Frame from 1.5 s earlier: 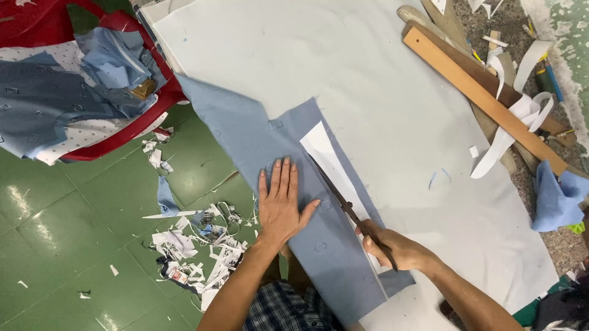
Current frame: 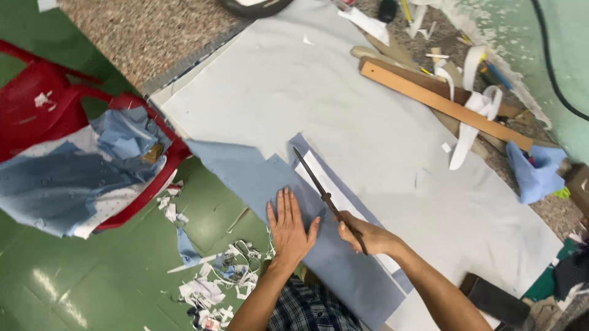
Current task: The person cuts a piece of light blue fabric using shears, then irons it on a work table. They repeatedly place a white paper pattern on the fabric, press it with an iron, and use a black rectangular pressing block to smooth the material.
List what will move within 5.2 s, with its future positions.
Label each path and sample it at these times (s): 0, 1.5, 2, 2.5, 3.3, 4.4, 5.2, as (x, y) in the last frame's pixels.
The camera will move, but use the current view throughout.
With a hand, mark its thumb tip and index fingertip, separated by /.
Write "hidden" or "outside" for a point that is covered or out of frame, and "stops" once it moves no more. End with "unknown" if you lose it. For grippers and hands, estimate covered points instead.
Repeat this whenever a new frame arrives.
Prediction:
large dark metal shears: (329, 200) (385, 305) (395, 304) (405, 301) (271, 209) (279, 204) (444, 259)
blue fabric strip with white backing: (345, 202) (345, 202) (345, 202) (345, 202) (345, 202) (345, 202) (334, 186)
left hand: (320, 217)/(293, 193) (358, 257)/(374, 227) (360, 258)/(376, 230) (348, 243)/(359, 214) (275, 170)/(288, 145) (276, 161)/(288, 139) (300, 141)/(291, 143)
right hand: (337, 222)/(334, 228) (374, 327)/(358, 328) (386, 325)/(369, 325) (390, 316)/(374, 306) (262, 230)/(246, 227) (264, 224)/(253, 227) (429, 284)/(441, 280)

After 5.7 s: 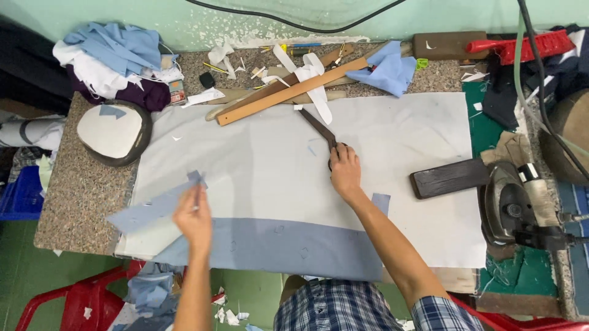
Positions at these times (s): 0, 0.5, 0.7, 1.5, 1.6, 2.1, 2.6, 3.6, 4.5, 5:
corded metal steam iron: (515, 208) (515, 208) (515, 208) (515, 208) (516, 199) (474, 198) (300, 201) (286, 194) (268, 191) (262, 188)
black rectangular pressing block: (448, 177) (448, 177) (448, 177) (435, 197) (416, 200) (264, 200) (225, 203) (346, 235) (346, 210) (345, 208)
blue fabric strip with white backing: (156, 208) (298, 203) (322, 203) stops
small blue fabric scrap: (381, 204) (453, 274) (455, 279) stops
left hand: (205, 189)/(203, 187) (364, 217)/(364, 209) (395, 225)/(395, 216) (437, 215)/(436, 192) (417, 219)/(418, 197) (275, 217)/(261, 202) (233, 212)/(215, 206) (350, 257)/(335, 235) (366, 213)/(362, 215) (367, 215)/(365, 211)
right hand: (336, 161)/(334, 148) (408, 264)/(423, 246) (410, 271)/(427, 253) (526, 235)/(546, 215) (529, 222)/(546, 202) (459, 191)/(474, 173) (284, 204)/(288, 185) (260, 196)/(275, 184) (249, 192)/(259, 181) (242, 189)/(252, 178)

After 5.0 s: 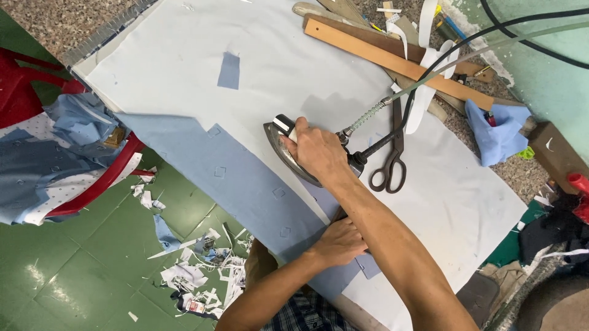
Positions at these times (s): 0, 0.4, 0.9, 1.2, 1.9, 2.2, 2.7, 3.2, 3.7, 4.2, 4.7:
corded metal steam iron: (299, 152) (296, 147) (297, 148) (306, 128) (372, 241) (382, 259) (393, 283) outside (475, 325) (474, 330) (474, 330)
black rectangular pressing block: (342, 219) (345, 219) (343, 224) (326, 201) (287, 142) (313, 177) (329, 208) (390, 278) (426, 287) (425, 289) (434, 281)
blue fabric strip with white backing: (327, 202) (327, 202) (327, 202) (327, 202) (327, 202) (327, 202) (327, 202) (327, 202) (327, 202) (327, 202) (336, 212)
left hand: (365, 249)/(364, 244) (366, 253)/(372, 242) (367, 251)/(366, 244) (339, 226)/(352, 220) (274, 158)/(308, 135) (299, 191)/(332, 173) (314, 222)/(347, 203) (381, 299)/(412, 278) (424, 315)/(441, 290) (348, 280)/(345, 268) (294, 151)/(284, 146)
right hand: (283, 140)/(301, 136) (280, 136)/(298, 133) (280, 139)/(300, 132) (290, 124)/(308, 109) (366, 243)/(379, 234) (380, 261)/(392, 260) (396, 294)/(406, 290) outside outside (390, 306)/(412, 290) (343, 268)/(371, 259)

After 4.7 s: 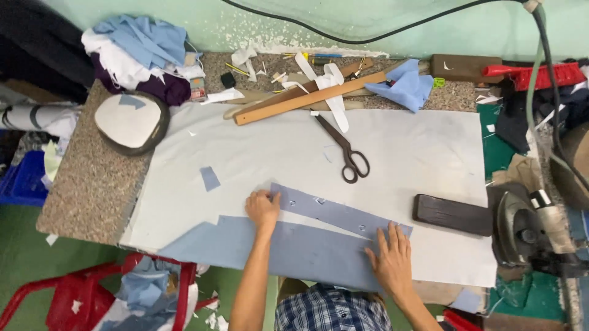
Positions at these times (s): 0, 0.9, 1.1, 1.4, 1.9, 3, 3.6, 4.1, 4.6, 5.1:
large light blue fabric piece: (290, 252) (278, 247) (285, 248) (287, 237) (292, 233) (277, 234) stops
blue fabric strip with white backing: (339, 215) (259, 139) stops
white pattern strip with rounded ends: (331, 95) (331, 95) (331, 95) (331, 95) (331, 95) (331, 95) (331, 95) (327, 93) (308, 140) (306, 199)
left hand: (278, 194)/(270, 196) (234, 240)/(220, 221) (237, 235)/(224, 220) (247, 211)/(237, 197) (215, 221)/(202, 209) (204, 216)/(187, 199) (270, 199)/(261, 178) (269, 193)/(258, 169) (294, 186)/(314, 181) (245, 155)/(260, 155)
right hand: (366, 250)/(380, 229) (359, 248)/(376, 244) (366, 245)/(371, 248) (380, 223)/(387, 225) (347, 247)/(367, 234) (352, 249)/(369, 232) (328, 203)/(339, 190) (331, 117)/(345, 118) (312, 178)/(312, 186) (372, 237)/(373, 246)

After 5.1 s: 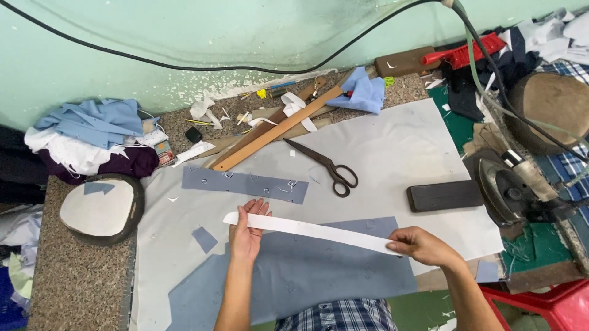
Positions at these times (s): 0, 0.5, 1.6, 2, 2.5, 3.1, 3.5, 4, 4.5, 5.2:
left hand: (239, 207)/(253, 202) (267, 240)/(253, 229) (288, 231)/(273, 216) (282, 220)/(265, 206) (289, 252)/(274, 230) (284, 256)/(270, 238) (285, 255)/(271, 238) (278, 260)/(267, 242) (288, 261)/(275, 242) (292, 261)/(279, 244)
right hand: (389, 246)/(392, 254) (348, 230)/(354, 211) (343, 247)/(342, 228) (343, 246)/(342, 227) (353, 249)/(358, 226) (329, 253)/(336, 227) (415, 246)/(446, 239) (355, 249)/(365, 227) (364, 251)/(373, 227) (363, 250)/(371, 229)

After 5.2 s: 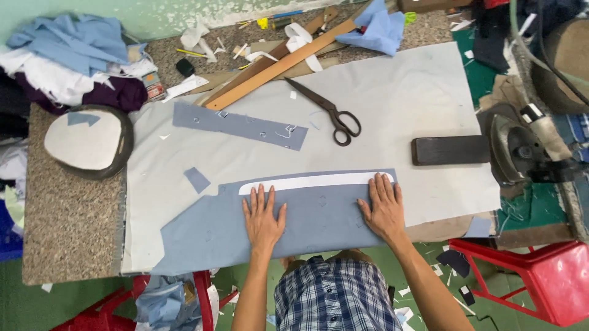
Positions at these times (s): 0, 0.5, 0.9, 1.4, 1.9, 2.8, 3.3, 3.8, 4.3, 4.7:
corded metal steam iron: (525, 147) (525, 147) (525, 147) (525, 147) (525, 147) (537, 137) (411, 164) (443, 175) (444, 172) (398, 169)
left hand: (285, 205)/(273, 188) (293, 208)/(280, 188) (295, 202)/(281, 185) (280, 205)/(267, 186) (281, 203)/(265, 184) (375, 273)/(358, 250) (345, 209)/(334, 196) (385, 192)/(370, 172) (388, 193)/(374, 172) (331, 195)/(312, 176)
right hand: (358, 200)/(369, 180) (428, 186)/(444, 172) (367, 203)/(372, 182) (353, 205)/(361, 182) (358, 203)/(367, 177) (547, 120)/(550, 120) (407, 160)/(407, 141) (440, 167)/(446, 155) (442, 163)/(451, 150) (390, 172)/(389, 153)

